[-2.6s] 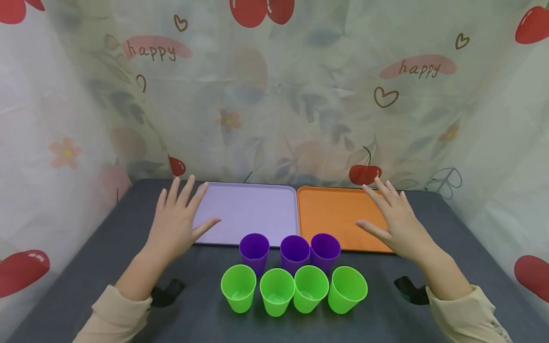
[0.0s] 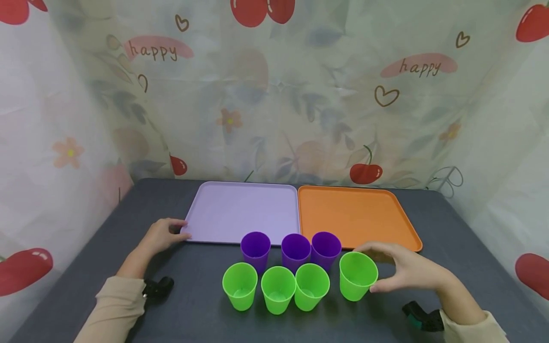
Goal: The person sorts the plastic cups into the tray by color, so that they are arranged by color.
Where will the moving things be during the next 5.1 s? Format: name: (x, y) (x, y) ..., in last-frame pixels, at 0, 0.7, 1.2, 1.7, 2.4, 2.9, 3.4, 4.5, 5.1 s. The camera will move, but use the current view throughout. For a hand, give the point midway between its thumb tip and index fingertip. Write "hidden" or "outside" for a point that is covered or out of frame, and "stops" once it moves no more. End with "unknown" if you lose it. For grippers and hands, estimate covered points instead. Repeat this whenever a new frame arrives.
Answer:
green plastic cup: (358, 275) (358, 242) (339, 221) (304, 199) (260, 196) (239, 200) (216, 209) (206, 221) (207, 220)
right hand: (358, 267) (358, 233) (338, 214) (304, 196) (263, 192) (241, 195) (220, 203) (210, 214) (215, 204)

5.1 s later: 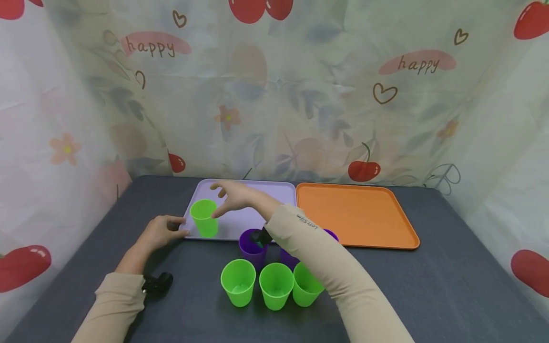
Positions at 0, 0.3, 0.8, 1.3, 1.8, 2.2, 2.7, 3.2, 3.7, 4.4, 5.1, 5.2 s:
green plastic cup: (306, 286) (306, 286) (306, 286) (306, 286) (306, 286) (306, 286) (308, 284) (312, 284) (317, 269) (321, 243) (309, 215) (306, 212)
right hand: (213, 201) (226, 200) (270, 216) (308, 230) (314, 261) (312, 270) (310, 272) (313, 271) (320, 257) (325, 233) (314, 205) (311, 202)

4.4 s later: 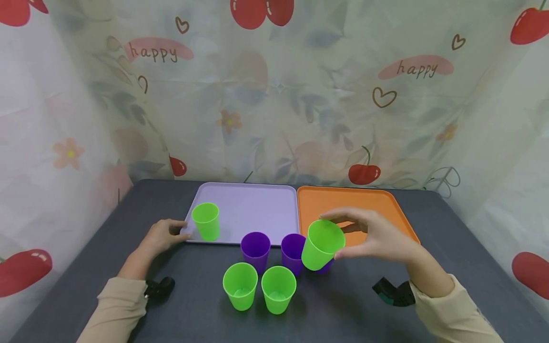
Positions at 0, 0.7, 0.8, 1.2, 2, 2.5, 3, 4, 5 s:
green plastic cup: (323, 244) (311, 217) (309, 214) (300, 206) (278, 201) (267, 203) (258, 205) (238, 215) (233, 221)
right hand: (327, 235) (315, 207) (312, 205) (303, 196) (278, 193) (266, 194) (256, 196) (237, 205) (234, 210)

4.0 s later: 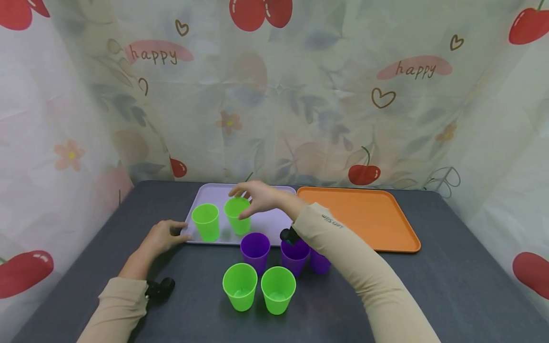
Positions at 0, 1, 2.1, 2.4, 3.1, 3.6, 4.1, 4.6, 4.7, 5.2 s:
right hand: (236, 206) (233, 210) (278, 215) (292, 230) (296, 262) (291, 274) (285, 277) stops

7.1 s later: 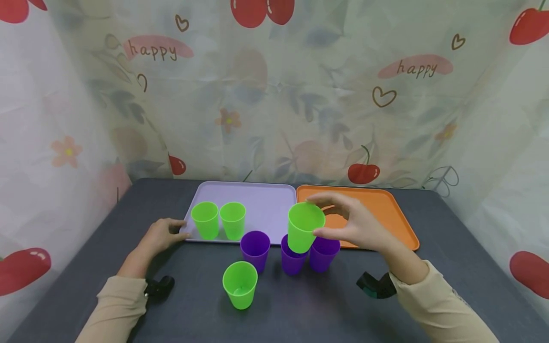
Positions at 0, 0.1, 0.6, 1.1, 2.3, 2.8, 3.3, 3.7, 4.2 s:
green plastic cup: (305, 227) (305, 223) (306, 208) (294, 202) (273, 207) (268, 215) (264, 218) stops
right hand: (311, 215) (312, 212) (310, 196) (297, 192) (273, 196) (268, 204) (264, 209) stops

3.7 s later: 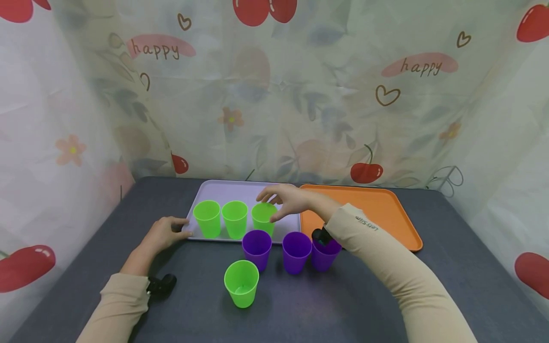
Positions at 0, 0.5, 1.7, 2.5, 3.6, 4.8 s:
green plastic cup: (242, 284) (242, 284) (242, 284) (242, 284) (241, 283) (251, 272)
right hand: (265, 210) (264, 209) (277, 224) (265, 263) (246, 275) (255, 262)

